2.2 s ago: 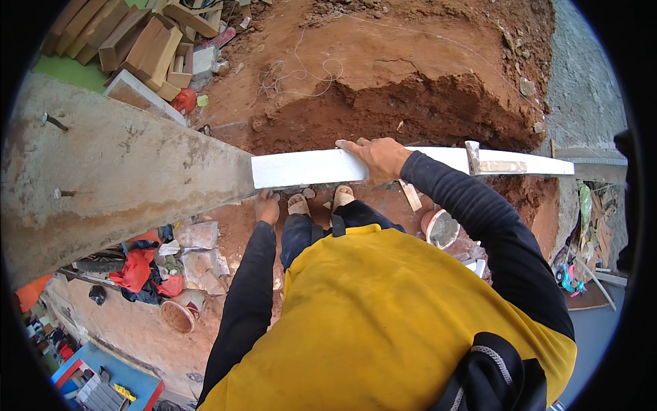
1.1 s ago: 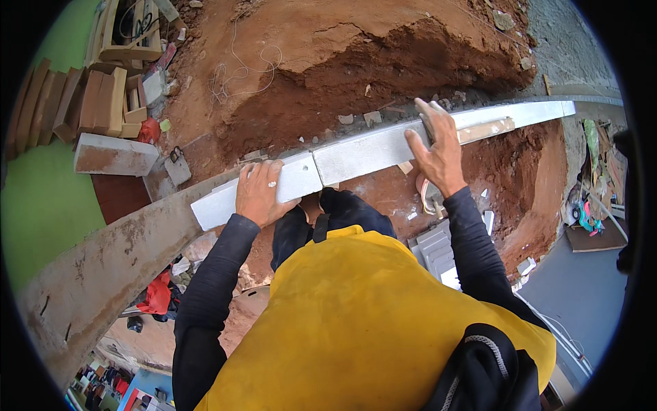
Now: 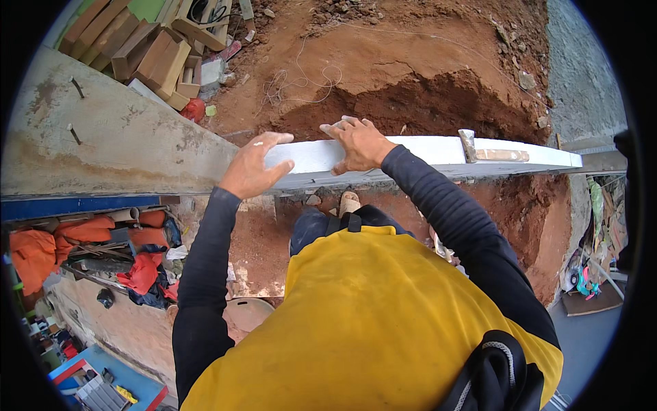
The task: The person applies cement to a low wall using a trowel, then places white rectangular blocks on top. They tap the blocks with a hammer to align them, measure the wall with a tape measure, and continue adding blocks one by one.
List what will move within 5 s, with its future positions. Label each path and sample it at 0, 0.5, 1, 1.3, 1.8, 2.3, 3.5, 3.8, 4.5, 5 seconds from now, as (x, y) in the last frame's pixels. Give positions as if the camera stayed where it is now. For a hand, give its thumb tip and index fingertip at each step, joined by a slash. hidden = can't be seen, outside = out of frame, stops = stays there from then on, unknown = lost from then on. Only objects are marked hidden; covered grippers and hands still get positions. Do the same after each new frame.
white rectangular block: (316, 156) (319, 156) (323, 157) (315, 156) (361, 240) (468, 312) (402, 257) (421, 250) (407, 211) (407, 211)
left hand: (295, 166)/(287, 145) (274, 221)/(270, 208) (277, 215)/(275, 206) (277, 226)/(274, 216) (244, 241)/(245, 234) (283, 215)/(279, 211) (359, 282)/(382, 231) (403, 264)/(413, 229) (386, 218)/(393, 200) (406, 224)/(416, 206)
right hand: (335, 175)/(326, 126) (330, 175)/(307, 136) (333, 178)/(306, 134) (324, 172)/(304, 136) (367, 264)/(382, 226) (457, 316)/(467, 331) (404, 273)/(399, 242) (418, 261)/(424, 235) (431, 266)/(435, 267) (442, 252)/(442, 259)

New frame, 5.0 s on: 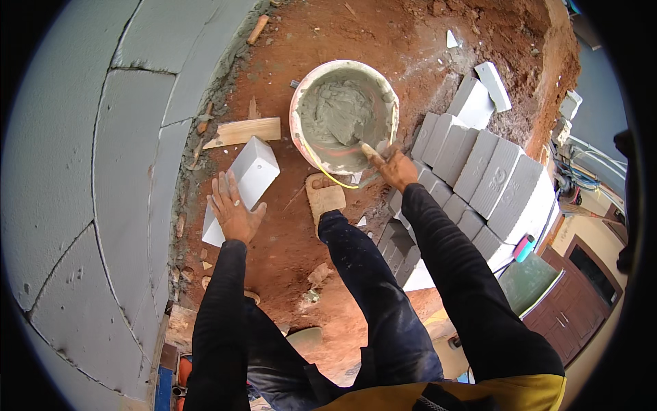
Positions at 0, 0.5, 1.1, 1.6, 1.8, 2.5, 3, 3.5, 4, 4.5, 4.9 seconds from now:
cement bucket with yellow handle: (344, 120) (353, 115) (270, 378) outside outside outside outside outside outside outside outside
trowel with wooden handle: (363, 144) (381, 140) (294, 396) outside outside (149, 377) (153, 374) (161, 383) (185, 407) outside outside
left hand: (260, 204)/(233, 171) (329, 139)/(317, 138) (261, 399)/(247, 386) outside outside outside outside outside outside outside outside
right hand: (371, 153)/(386, 152) (398, 178)/(409, 160) (341, 395)/(340, 367) outside outside (168, 380)/(150, 370) (178, 376)/(159, 369) (174, 382)/(158, 376) outside/(190, 402) outside outside

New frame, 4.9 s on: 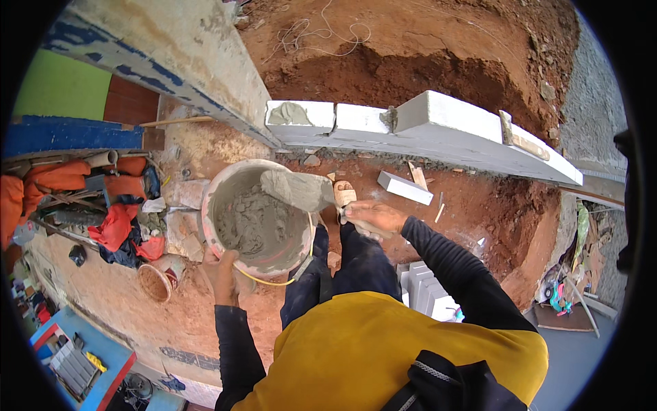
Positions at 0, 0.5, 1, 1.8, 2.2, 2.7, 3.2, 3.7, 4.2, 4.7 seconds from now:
cement bucket with yellow handle: (258, 219) (247, 231) (246, 232) (257, 222) (277, 218) (283, 206) (276, 200) (267, 221) (264, 219) (268, 216)
trowel with wooden handle: (316, 197) (347, 144) (325, 150) (296, 208) (299, 239) (316, 220) (349, 169) (359, 147) (362, 145) (372, 155)
left hand: (234, 251)/(228, 245) (225, 263)/(217, 257) (227, 267)/(220, 259) (235, 248)/(234, 242) (246, 229)/(245, 227) (250, 225)/(250, 212) (242, 227)/(239, 216) (237, 246)/(233, 240) (235, 249)/(231, 240) (242, 240)/(236, 234)
right hand: (348, 211)/(346, 219) (363, 169)/(369, 156) (343, 170)/(348, 159) (327, 225)/(330, 213) (319, 245)/(327, 242) (340, 226)/(354, 244) (371, 184)/(375, 200) (368, 169)/(379, 168) (371, 165)/(382, 166) (375, 177)/(377, 194)

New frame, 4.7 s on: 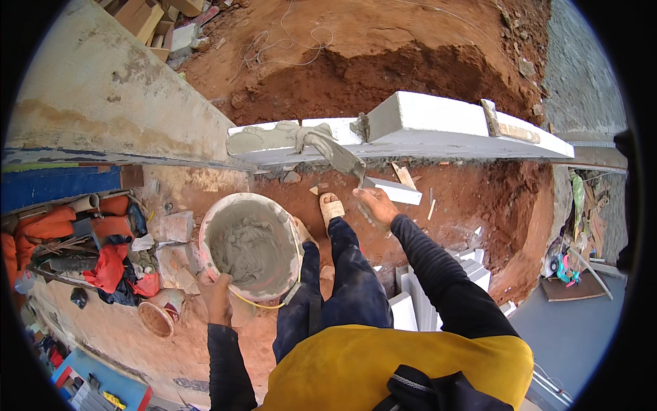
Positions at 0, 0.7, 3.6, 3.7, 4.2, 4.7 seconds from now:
white rectangular block: (394, 191) (394, 191) (323, 310) (312, 311) (302, 281) (307, 264)
cement bucket with yellow handle: (249, 248) (263, 239) (344, 212) stops
trowel with wooden handle: (349, 167) (329, 163) (382, 274) (355, 270) (386, 240) (342, 218)
left hand: (226, 277)/(220, 271) (240, 266)/(237, 258) (304, 329)/(312, 308) (296, 333)/(301, 310) (285, 308)/(291, 289) (293, 282)/(300, 273)
right hand: (355, 191)/(360, 208) (342, 187)/(354, 186) (408, 298)/(412, 288) (380, 293)/(379, 279) (402, 259)/(403, 246) (349, 230)/(351, 222)

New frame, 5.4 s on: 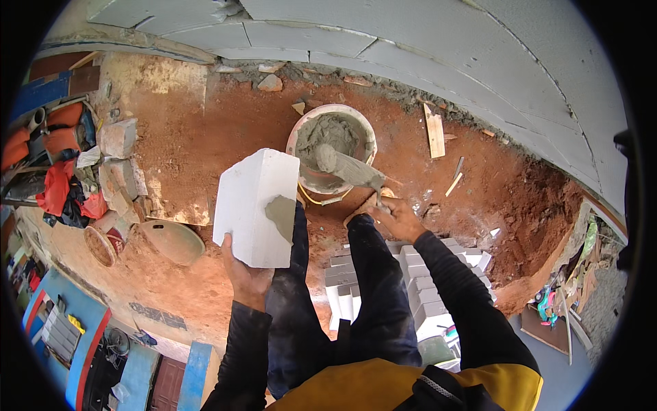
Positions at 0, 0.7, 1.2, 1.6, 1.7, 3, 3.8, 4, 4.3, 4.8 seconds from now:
white rectangular block: (257, 208) (289, 201) (285, 172) (296, 170) (292, 173) (266, 226) hidden hidden hidden hidden
trowel with wooden handle: (361, 177) (356, 203) (369, 237) (335, 217) (358, 221) (346, 174) stops
left hand: (225, 234)/(246, 220) (252, 230)/(275, 213) (251, 208)/(271, 193) (261, 207)/(282, 190) (256, 207)/(277, 193) (223, 241)/(248, 224) unknown
right hand: (366, 210)/(373, 215) (372, 240)/(376, 224) (384, 255)/(389, 241) (350, 234)/(348, 216) (371, 241)/(370, 224) (353, 203)/(365, 192) unknown

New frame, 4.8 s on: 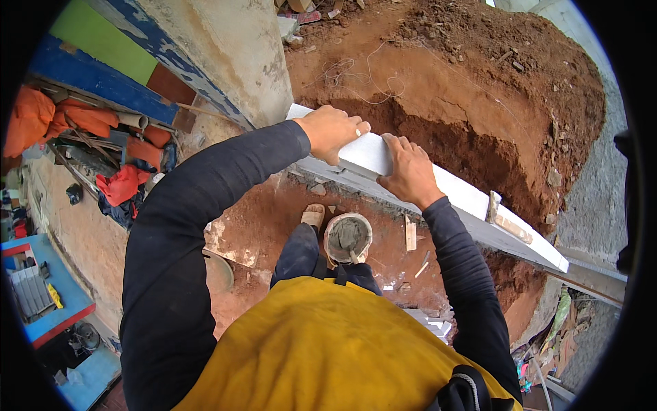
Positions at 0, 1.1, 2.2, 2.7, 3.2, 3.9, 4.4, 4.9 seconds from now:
hatchet-style hammer with wooden handle: (508, 223) (508, 223) (508, 223) (502, 228) (455, 240) (466, 201) (407, 175) (372, 176)
left hand: (331, 157)/(359, 131) (320, 156)/(347, 131) (340, 166)/(352, 131) (327, 160)/(346, 128) (333, 162)/(351, 130) (330, 159)/(342, 126) stops
right hand: (383, 179)/(388, 137) (369, 177)/(371, 138) (499, 188)/(504, 164) (494, 235)/(504, 226) (462, 234)/(458, 223) (396, 214)/(430, 192) (379, 205)/(401, 192) (365, 208)/(382, 198)

